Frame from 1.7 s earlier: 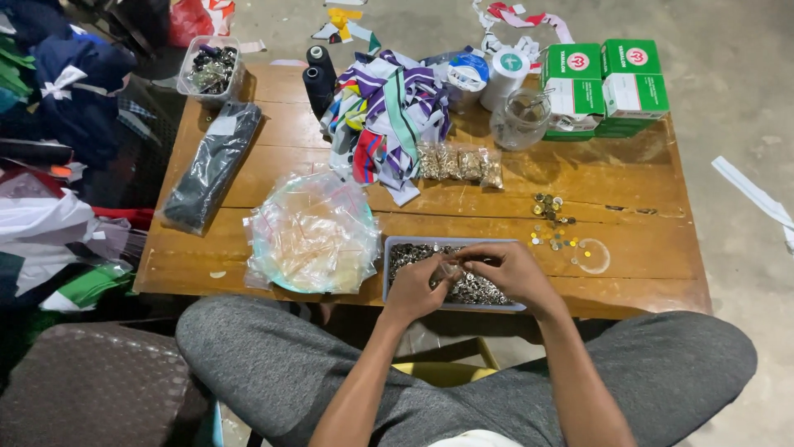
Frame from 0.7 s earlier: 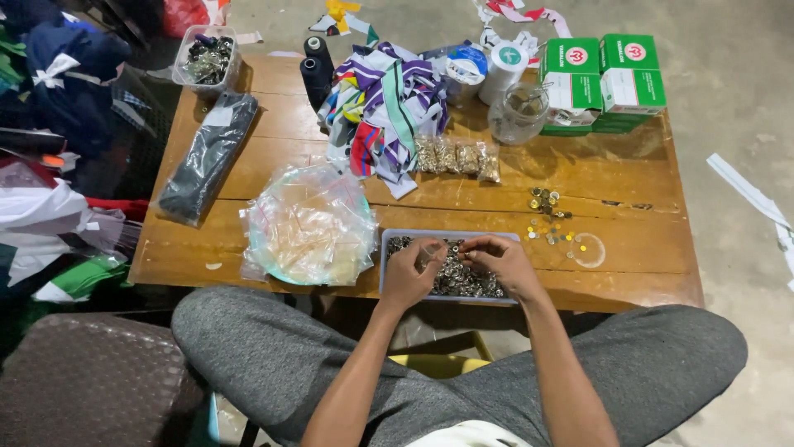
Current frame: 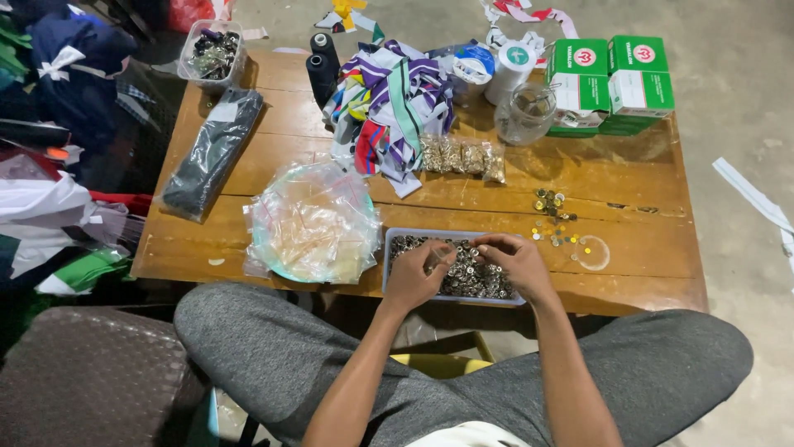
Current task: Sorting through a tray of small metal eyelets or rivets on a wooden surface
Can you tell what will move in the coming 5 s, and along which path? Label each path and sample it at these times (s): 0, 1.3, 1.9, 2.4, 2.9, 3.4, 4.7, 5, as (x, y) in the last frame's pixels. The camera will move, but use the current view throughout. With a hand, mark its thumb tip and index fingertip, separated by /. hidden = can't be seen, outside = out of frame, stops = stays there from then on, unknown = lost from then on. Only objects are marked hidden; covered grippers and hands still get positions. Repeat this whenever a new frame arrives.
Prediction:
small clear plastic bag of eyelets: (438, 258) (445, 262) (441, 261) (441, 260) (449, 266) stops
left hand: (453, 262)/(452, 251) (457, 272)/(455, 258) (459, 264)/(457, 252) (455, 265)/(454, 255) (456, 273)/(457, 263) (460, 275)/(459, 261) (467, 279)/(464, 264) (463, 281)/(464, 261)
right hand: (479, 252)/(478, 240) (468, 259)/(458, 241) (494, 257)/(478, 238) (479, 260)/(476, 246) (473, 255)/(472, 242) (467, 265)/(448, 254) (466, 265)/(454, 248) (468, 264)/(459, 243)

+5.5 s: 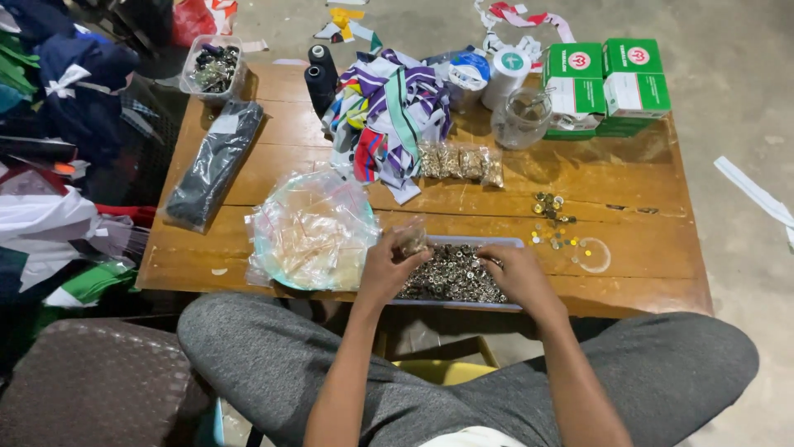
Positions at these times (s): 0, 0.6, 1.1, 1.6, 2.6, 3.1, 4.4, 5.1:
small clear plastic bag of eyelets: (411, 241) (397, 242) (415, 252) (418, 256) (416, 257) (409, 253) (414, 255) (416, 254)
left hand: (438, 251)/(421, 224) (420, 240)/(409, 231) (427, 257)/(418, 237) (437, 255)/(425, 236) (427, 254)/(424, 243) (412, 239)/(416, 233) (426, 249)/(422, 238) (427, 250)/(422, 239)
right hand: (485, 263)/(474, 255) (449, 282)/(435, 274) (488, 271)/(465, 257) (492, 271)/(474, 256) (485, 262)/(477, 253) (434, 287)/(429, 274) (478, 260)/(467, 248) (478, 265)/(468, 248)

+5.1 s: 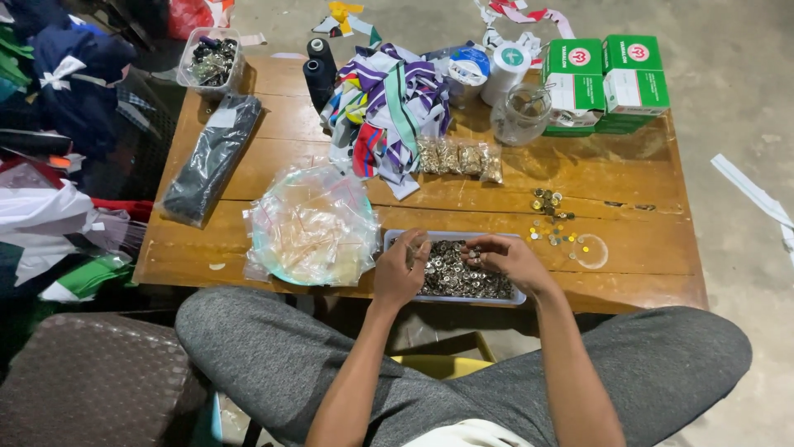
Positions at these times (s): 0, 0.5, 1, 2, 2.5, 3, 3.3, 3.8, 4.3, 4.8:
small clear plastic bag of eyelets: (416, 250) (416, 251) (415, 249) (438, 258) (436, 261) (425, 257) stops
left hand: (427, 246)/(422, 234) (427, 247)/(425, 235) (427, 246)/(424, 236) (439, 260)/(439, 245) (440, 274)/(444, 249) (435, 254)/(439, 242) (430, 246)/(429, 240) stops
right hand: (478, 260)/(468, 244) (468, 267)/(470, 251) (477, 260)/(470, 237) (467, 251)/(457, 237) (465, 257)/(441, 242) (481, 255)/(461, 247) (441, 278)/(437, 250) (453, 261)/(446, 246) (478, 272)/(450, 246) (473, 262)/(449, 246)

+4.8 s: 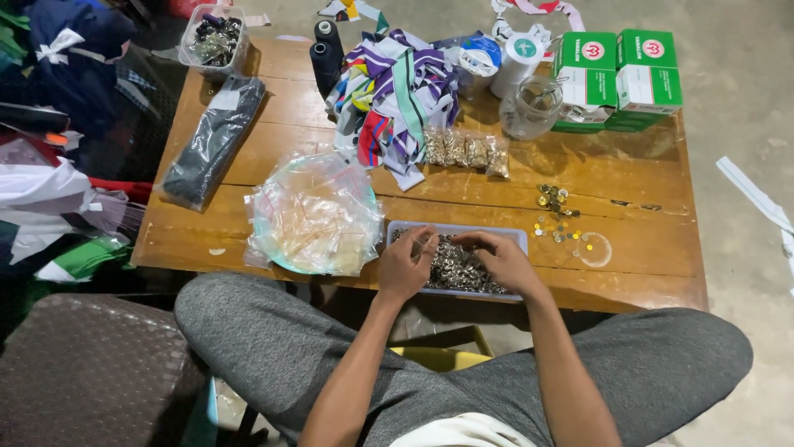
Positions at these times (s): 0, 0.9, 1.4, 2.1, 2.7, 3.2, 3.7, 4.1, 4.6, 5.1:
small clear plastic bag of eyelets: (423, 246) (421, 247) (438, 250) stops
left hand: (434, 239)/(433, 234) (434, 241)/(433, 235) (440, 254)/(442, 239) (448, 251)/(446, 241) (447, 256)/(447, 240) (450, 254)/(447, 238) (444, 260)/(447, 241) (448, 254)/(443, 239) stops
right hand: (477, 256)/(453, 239) (455, 253)/(450, 247) (454, 249)/(456, 234) (471, 266)/(463, 257) (459, 247)/(458, 237) (468, 260)/(464, 251) (460, 250)/(459, 230) (477, 246)/(472, 237) (475, 256)/(465, 245) (488, 239)/(474, 234)

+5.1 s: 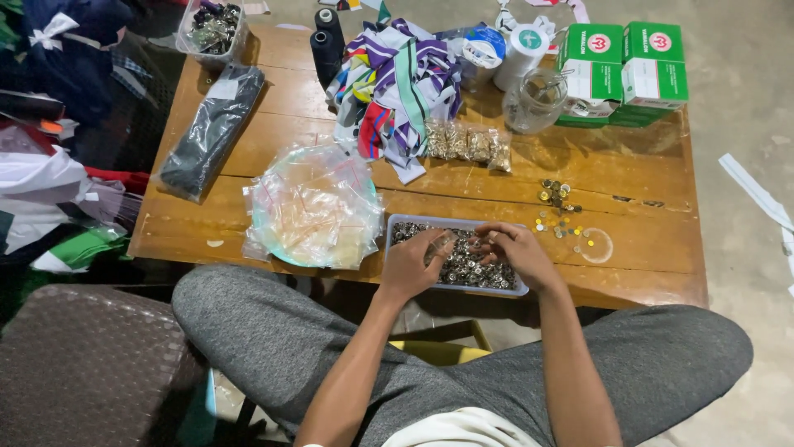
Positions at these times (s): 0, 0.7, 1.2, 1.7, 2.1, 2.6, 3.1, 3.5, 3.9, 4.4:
right hand: (490, 234)/(475, 228) (484, 241)/(483, 227) (477, 261)/(472, 244) (481, 253)/(464, 240) (485, 255)/(479, 242) (466, 253)/(463, 239) (474, 251)/(467, 233) (476, 236)/(466, 234) (472, 244)/(471, 225) (475, 246)/(471, 224)

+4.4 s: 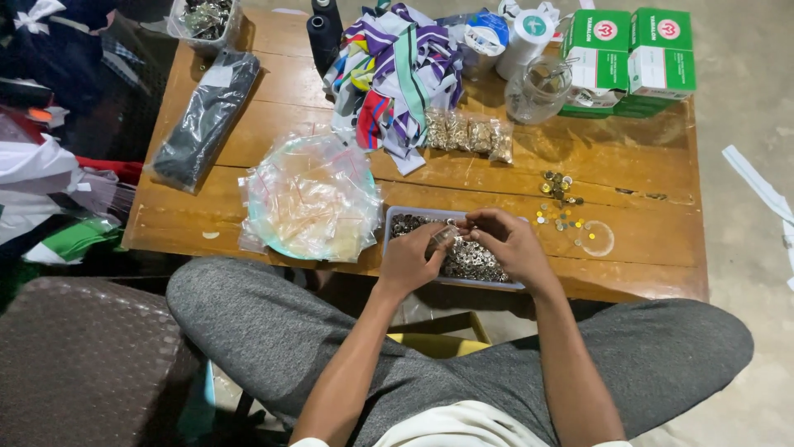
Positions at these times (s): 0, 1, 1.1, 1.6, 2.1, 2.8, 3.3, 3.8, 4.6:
right hand: (474, 239)/(470, 217) (496, 244)/(482, 232) (495, 243)/(480, 231) (490, 247)/(472, 232) (482, 231)/(480, 217) (477, 249)/(469, 239) (480, 232)/(480, 219) (475, 224)/(467, 218) (479, 249)/(461, 233)

